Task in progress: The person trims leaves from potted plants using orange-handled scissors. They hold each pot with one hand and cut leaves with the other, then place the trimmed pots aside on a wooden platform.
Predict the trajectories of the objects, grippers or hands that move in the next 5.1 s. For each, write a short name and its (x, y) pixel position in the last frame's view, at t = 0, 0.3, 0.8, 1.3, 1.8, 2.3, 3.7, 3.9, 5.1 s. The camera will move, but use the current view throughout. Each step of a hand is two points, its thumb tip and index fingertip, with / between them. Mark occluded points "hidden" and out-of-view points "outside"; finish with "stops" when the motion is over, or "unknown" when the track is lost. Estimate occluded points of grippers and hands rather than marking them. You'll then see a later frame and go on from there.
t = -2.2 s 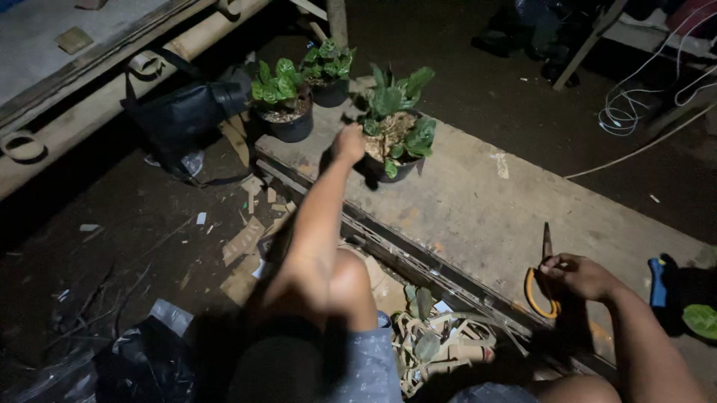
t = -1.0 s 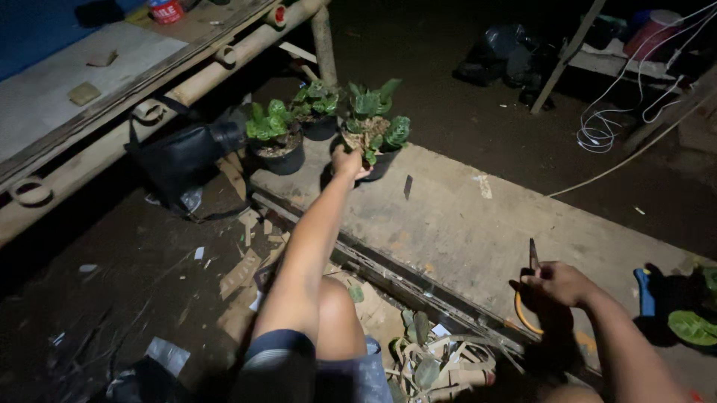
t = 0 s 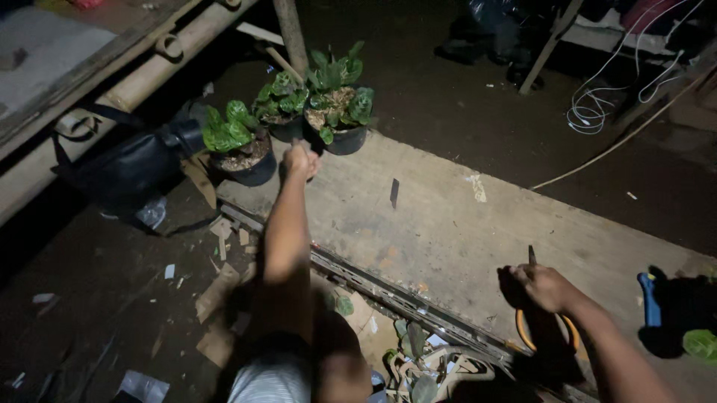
left hand: (292, 128)/(317, 150) (355, 177)/(337, 192) (381, 210)/(379, 202) (379, 220)/(364, 229) (376, 233)/(368, 241) (377, 209)/(378, 217) (393, 232)/(387, 226) (385, 228)/(382, 225) (405, 204)/(395, 173)
right hand: (516, 278)/(514, 271) (508, 265)/(511, 253) (496, 240)/(520, 227) (535, 277)/(539, 260) (519, 296)/(525, 286) (513, 289)/(498, 262) (539, 277)/(539, 260) (540, 291)/(553, 286) (529, 306)/(548, 305)

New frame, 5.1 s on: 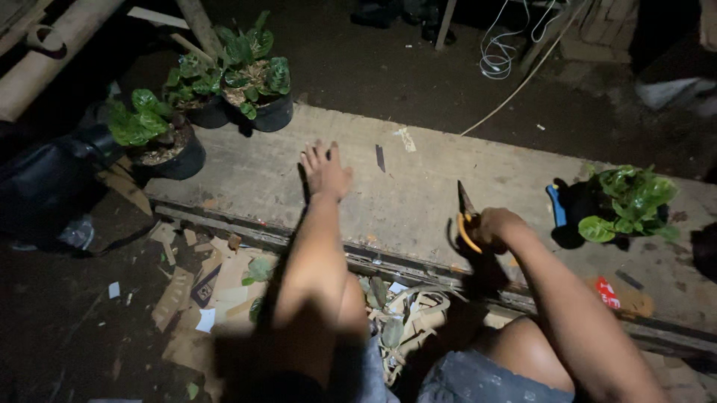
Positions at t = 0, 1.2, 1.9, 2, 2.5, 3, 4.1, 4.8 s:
bright green plant in black pot: (627, 205) (627, 205) (627, 205) (627, 205) (627, 205) (627, 205) (617, 206) (409, 195)
orange-handled scissors: (467, 219) (399, 190) (422, 191) (421, 190) (428, 188) (448, 190) (486, 236) (486, 236)
small dark blade strip: (380, 158) (384, 153) (408, 148) (409, 149) (413, 148) stops
left hand: (348, 170)/(332, 142) (326, 165)/(300, 137) (322, 166)/(296, 139) (324, 167)/(298, 140) (318, 169)/(288, 143) (312, 169)/(281, 143) (313, 175)/(287, 144) (352, 151)/(351, 166)
right hand: (473, 238)/(489, 233) (410, 195)/(417, 189) (434, 201)/(432, 191) (432, 198)/(429, 189) (438, 196)/(440, 189) (456, 201)/(464, 189) (580, 197)/(567, 189) (445, 193)/(440, 216)

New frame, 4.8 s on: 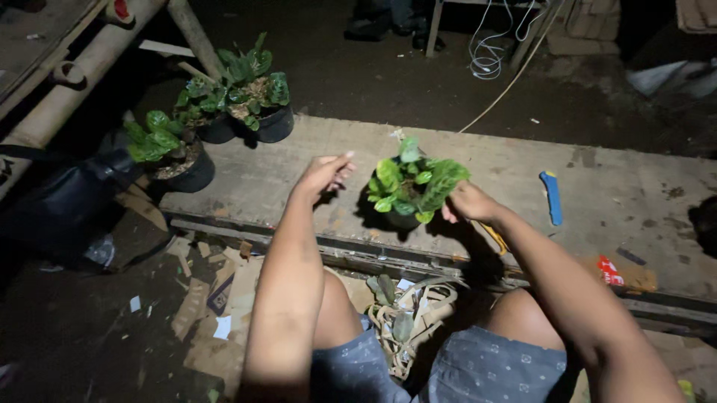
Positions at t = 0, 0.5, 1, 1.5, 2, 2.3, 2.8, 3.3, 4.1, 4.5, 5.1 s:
bright green plant in black pot: (409, 190) (402, 198) stops
orange-handled scissors: (486, 231) (486, 231) (484, 220) (492, 167) (444, 221) (439, 219) (439, 218) (438, 217) (441, 223) (446, 195) (447, 173)
left hand: (353, 154)/(353, 169) (351, 161)/(347, 185) (346, 167)/(345, 165) (372, 163)/(366, 168) (383, 179)/(371, 182) (388, 179)/(380, 181) (388, 178)/(379, 183) (387, 177)/(377, 182) (389, 177)/(377, 183) (386, 177)/(381, 189) (370, 177)/(368, 176)
right hand: (445, 188)/(442, 211) (448, 205)/(444, 220) (485, 236)/(501, 228) (481, 176)/(497, 149) (442, 228)/(469, 209) (433, 222)/(466, 211) (434, 221)/(465, 210) (433, 221)/(467, 209) (435, 228)/(461, 212) (435, 213)/(471, 186) (426, 187)/(468, 171)

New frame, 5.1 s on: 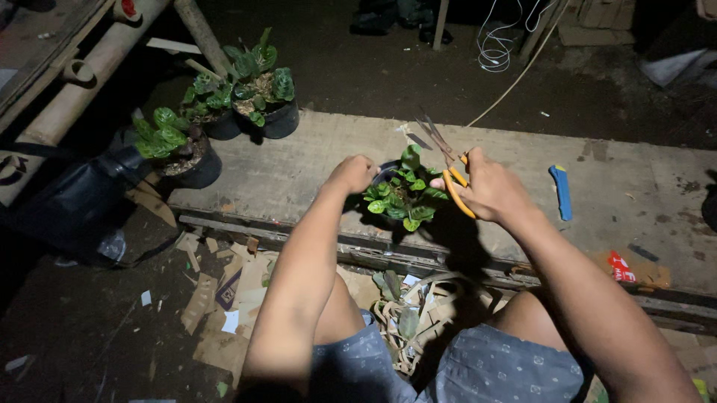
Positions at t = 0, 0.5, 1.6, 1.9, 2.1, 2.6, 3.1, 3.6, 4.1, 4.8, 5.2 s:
bright green plant in black pot: (403, 195) (407, 201) (390, 184) (395, 191) stops
orange-handled scissors: (453, 168) (461, 162) (463, 190) (466, 199) (468, 198) (453, 200) (451, 183) (436, 191) (428, 206) (436, 206) (434, 205)
left hand: (376, 173)/(374, 171) (371, 188)/(364, 201) (347, 158)/(350, 170) (350, 158)/(350, 177) (343, 154)/(337, 154) (389, 175)/(411, 157) (388, 188)/(387, 180) (390, 164)/(374, 168) (379, 168)/(375, 166) (376, 183)/(397, 161) (380, 183)/(403, 164)
right hand: (432, 182)/(475, 166) (442, 171)/(485, 165) (464, 201)/(493, 181) (481, 201)/(495, 194) (472, 204)/(496, 194) (455, 208)/(477, 190) (453, 192)/(480, 188) (433, 198)/(457, 192) (424, 215)/(450, 199) (441, 217)/(465, 201) (431, 213)/(461, 200)

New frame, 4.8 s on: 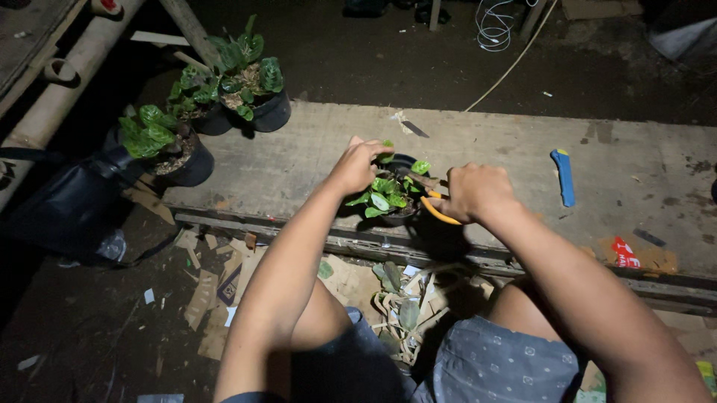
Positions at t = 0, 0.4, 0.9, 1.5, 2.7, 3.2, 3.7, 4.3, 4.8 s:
bright green plant in black pot: (391, 191) (391, 191) (391, 191) (391, 191) (391, 191) (391, 191) (415, 174) (417, 166) (417, 166)
orange-handled scissors: (434, 196) (432, 195) (432, 196) (449, 161) (451, 161) (451, 169) (489, 134) (496, 155) (501, 198)
left hand: (372, 174)/(393, 150) (376, 174)/(399, 154) (382, 173)/(403, 151) (337, 122)/(327, 158) (334, 163)/(342, 154) (395, 177)/(365, 169) (391, 152)/(381, 185) (414, 205)/(422, 210) (408, 194)/(416, 178)
right hand: (438, 207)/(463, 190) (428, 204)/(459, 189) (428, 204)/(458, 196) (445, 168)/(474, 162) (447, 168)/(474, 163) (439, 169)/(457, 190) (487, 127)/(461, 153) (492, 149)/(489, 173) (485, 188)/(510, 222)

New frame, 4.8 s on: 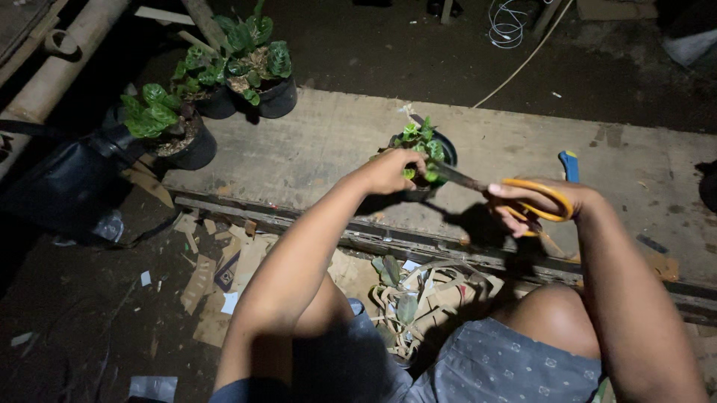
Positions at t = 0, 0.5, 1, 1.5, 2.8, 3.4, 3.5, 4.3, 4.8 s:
bright green plant in black pot: (422, 159) (422, 159) (422, 159) (422, 159) (422, 159) (388, 198) (387, 198) (398, 190) (401, 181)
orange-handled scissors: (506, 197) (472, 207) (474, 205) (469, 201) (497, 143) (483, 152) (475, 157) (467, 161) (475, 154)
left hand: (412, 188)/(420, 172) (402, 172)/(424, 143) (407, 172)/(427, 143) (403, 174)/(423, 147) (400, 177)/(404, 188) (370, 185)/(376, 174) (363, 185)/(364, 176) (378, 169)/(380, 162) (355, 179)/(357, 190)
right hand: (491, 186)/(514, 222) (458, 186)/(483, 226) (459, 183)/(480, 227) (454, 181)/(474, 218) (498, 129)/(484, 166) (471, 157)/(478, 163) (461, 173)/(470, 168) (452, 176)/(456, 181) (458, 166)/(461, 173)

